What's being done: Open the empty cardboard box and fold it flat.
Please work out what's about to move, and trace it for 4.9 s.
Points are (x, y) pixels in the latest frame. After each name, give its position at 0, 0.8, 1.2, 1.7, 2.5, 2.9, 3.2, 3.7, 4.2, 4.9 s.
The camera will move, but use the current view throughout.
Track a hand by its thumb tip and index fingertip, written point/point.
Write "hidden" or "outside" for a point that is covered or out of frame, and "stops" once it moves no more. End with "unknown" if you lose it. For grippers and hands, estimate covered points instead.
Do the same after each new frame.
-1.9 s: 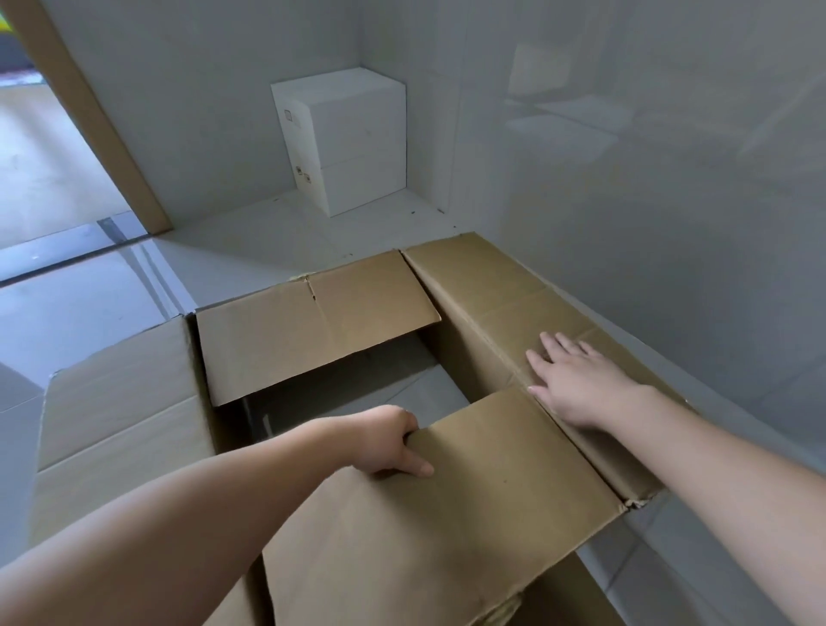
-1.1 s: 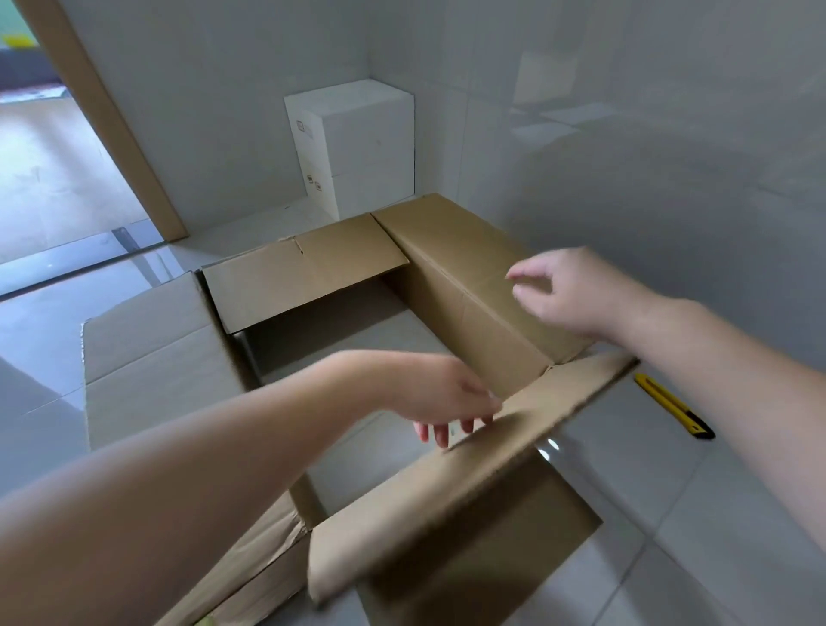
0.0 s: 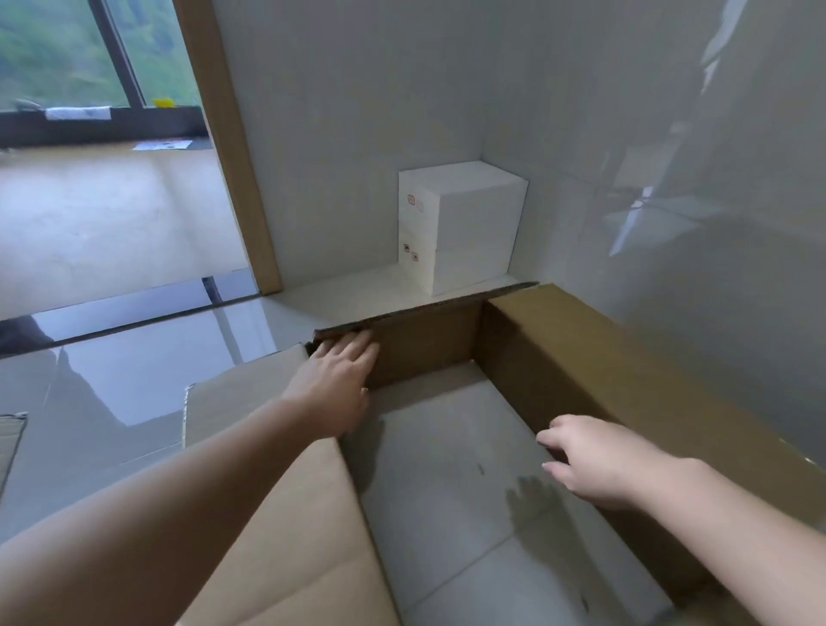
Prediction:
large cardboard box with handwriting: (458, 471) (445, 457) (462, 494) (496, 529) (523, 506) (561, 528) (563, 518) (603, 493) (567, 473) (534, 501)
left hand: (369, 383)/(378, 331) (331, 361)/(320, 321) (466, 553)/(488, 500) outside outside outside outside (572, 458)/(569, 452) (568, 412)/(574, 394) (472, 592)/(505, 506)
right hand: (537, 458)/(538, 444) (551, 453)/(552, 436) (687, 514)/(678, 477) (741, 544)/(775, 519) (806, 500)/(798, 506) outside outside outside (708, 482)/(736, 443) (751, 494)/(798, 481)

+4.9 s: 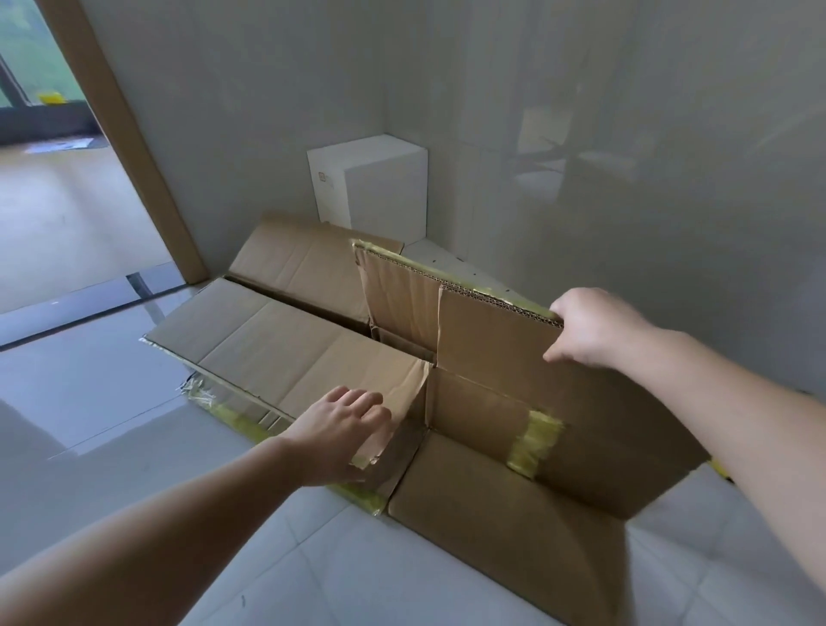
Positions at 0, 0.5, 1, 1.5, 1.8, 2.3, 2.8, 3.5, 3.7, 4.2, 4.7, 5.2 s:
large cardboard box with handwriting: (407, 394) (409, 395) (417, 382) (436, 421) (436, 407) (442, 411) (418, 391) (483, 289) (560, 117) (394, 366) (335, 436) (326, 473)
left hand: (372, 473)/(395, 408) (344, 385)/(355, 349) (432, 312)/(422, 302) (485, 346)/(473, 343) (454, 282)/(442, 275) (384, 275)/(364, 278) (394, 291)/(382, 301) (417, 163)/(415, 163) (430, 10)/(419, 13) (309, 301)/(316, 296) (210, 372)/(244, 371) (235, 444)/(244, 411)
right hand: (547, 358)/(569, 341) (546, 364)/(570, 346) (530, 369)/(534, 353) (464, 361)/(487, 351) (459, 350)/(502, 358) (463, 357)/(511, 360) (464, 331)/(516, 331) (622, 228)/(623, 219) (778, 4)/(779, 3) (473, 382)/(471, 380) (297, 514)/(317, 506) (310, 540)/(333, 502)

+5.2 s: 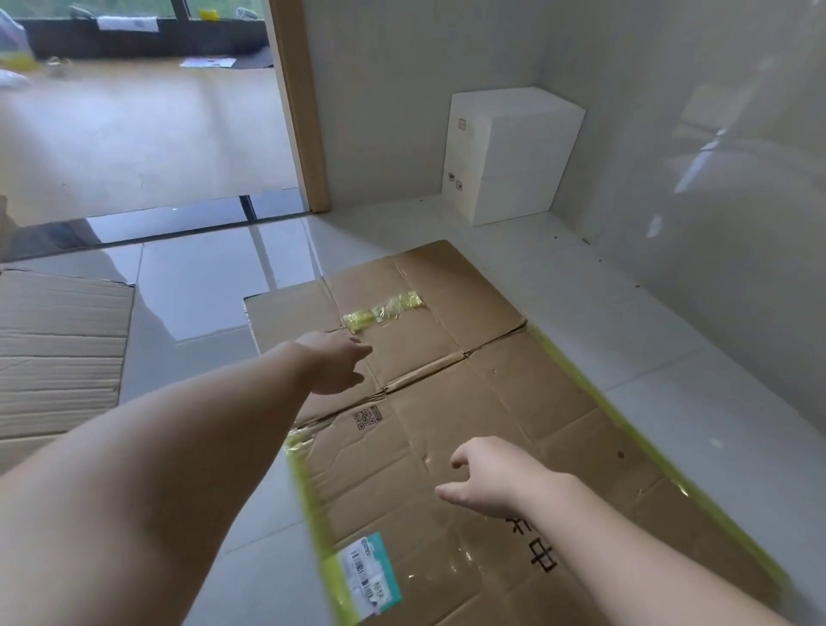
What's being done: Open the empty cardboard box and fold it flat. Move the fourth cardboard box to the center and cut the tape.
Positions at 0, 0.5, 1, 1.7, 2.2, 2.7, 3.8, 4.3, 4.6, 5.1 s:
large cardboard box with handwriting: (452, 426) (459, 436) (462, 419) (465, 380) (481, 391) (391, 388) stops
smaller SF Express cardboard box: (58, 355) hidden hidden hidden hidden hidden outside outside hidden (702, 58)
left hand: (363, 373)/(371, 344) (411, 409)/(405, 373) (414, 418)/(407, 380) (470, 335)/(448, 300) (484, 369)/(470, 339) (433, 385)/(428, 351) (29, 430)/outside (33, 398)/outside (201, 292)/(169, 286) (741, 109)/(686, 112)
right hand: (434, 485)/(449, 456) (425, 545)/(443, 487) (528, 466)/(553, 432) (499, 439)/(542, 425) (511, 437)/(549, 416) (483, 494)/(524, 467) (276, 378)/(293, 361) (285, 358)/(299, 338) (352, 325)/(361, 298) (757, 178)/(757, 202)

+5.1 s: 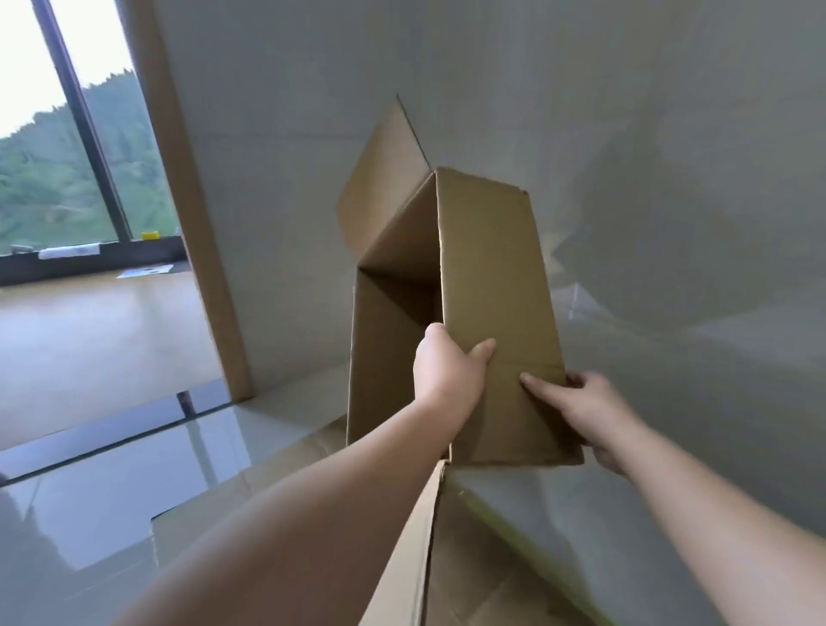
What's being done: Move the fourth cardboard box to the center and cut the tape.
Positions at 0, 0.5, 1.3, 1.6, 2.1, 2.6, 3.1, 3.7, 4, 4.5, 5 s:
smaller SF Express cardboard box: (439, 329) (507, 391) (463, 416) (515, 357) (461, 406) (439, 504) (411, 540) (403, 529) (396, 527) (427, 537) (449, 546)
left hand: (490, 336)/(462, 338) (534, 378)/(507, 394) (514, 298)/(522, 304) (576, 228)/(578, 230) (416, 425)/(417, 428) (379, 521)/(386, 528) outside (475, 538)/(487, 514) (557, 529)/(553, 496) (588, 535)/(560, 475) (612, 532)/(613, 506)
right hand: (515, 376)/(535, 381) (584, 384)/(615, 389) (569, 502)/(604, 473) (633, 418)/(672, 437) (613, 435)/(603, 433) (519, 433)/(555, 377) outside/(422, 563) (482, 590)/(487, 550) (572, 608)/(558, 587) outside outside

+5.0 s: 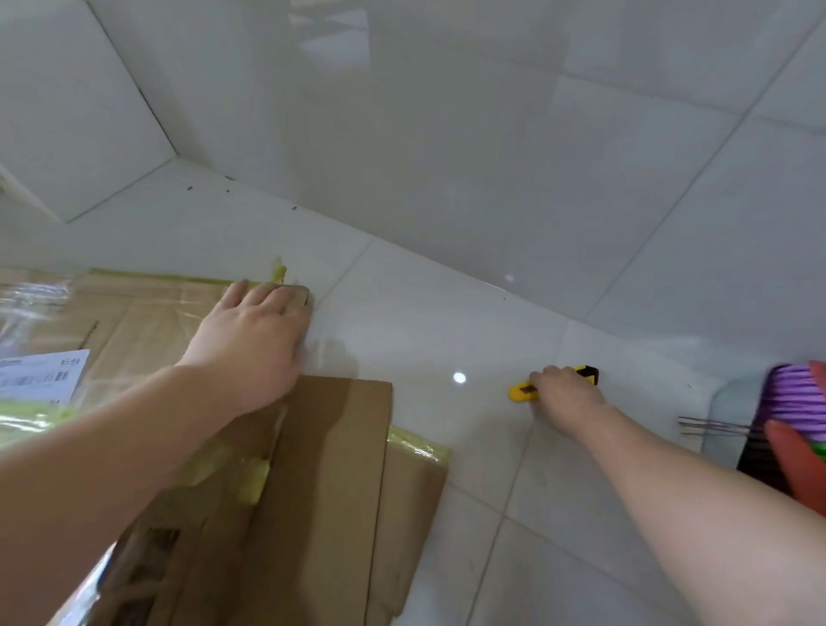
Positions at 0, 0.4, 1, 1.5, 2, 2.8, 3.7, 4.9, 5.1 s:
smaller SF Express cardboard box: (116, 432) (64, 455) outside outside outside outside stops
yellow utility knife: (552, 383) (480, 373) (198, 414) outside (152, 348) (220, 381) (159, 528) outside (107, 592)
left hand: (293, 343)/(302, 308) (274, 342)/(283, 301) (146, 448)/(179, 342) (8, 386)/outside (109, 527)/(99, 407) (68, 555)/(87, 433) (50, 597)/outside (93, 568)/(35, 618) (96, 556)/(40, 609)
right hand: (551, 390)/(539, 383) (490, 385)/(494, 376) (226, 410)/(214, 405) (131, 396)/(128, 417) (227, 327)/(235, 375) (262, 357)/(256, 347) (216, 475)/(192, 479) (174, 559)/(142, 565) (179, 517)/(157, 501)

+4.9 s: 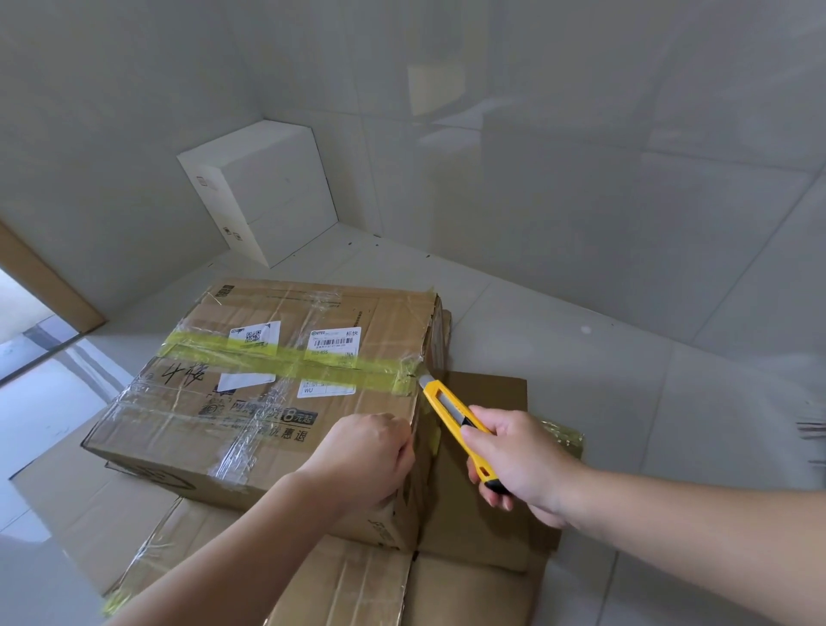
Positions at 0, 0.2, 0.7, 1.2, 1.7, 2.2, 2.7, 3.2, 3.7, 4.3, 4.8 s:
smaller SF Express cardboard box: (284, 387) (284, 387) (286, 390) (287, 387) (286, 388) (287, 389) (286, 389) (287, 392) (288, 390) (302, 397) (324, 399)
yellow utility knife: (462, 432) (458, 413) (469, 430) (476, 462) (477, 436) (478, 436) (471, 429) (465, 399) (469, 384) (501, 325) (449, 358)
left hand: (410, 431)/(387, 450) (411, 424)/(388, 446) (411, 429)/(388, 452) (388, 429)/(351, 450) (386, 440)/(357, 450) (405, 439)/(379, 461) (402, 442)/(379, 460) (405, 444)/(381, 462) (405, 443)/(381, 464) (420, 448)/(394, 467) (300, 393)/(293, 392)
right hand: (462, 424)/(444, 426) (459, 404)/(443, 397) (470, 423)/(453, 427) (501, 479)/(469, 446) (501, 454)/(473, 419) (499, 455)/(471, 418) (490, 448)/(463, 410) (468, 410)/(445, 370) (472, 394)/(451, 358) (500, 330)/(490, 300) (450, 373)/(465, 380)

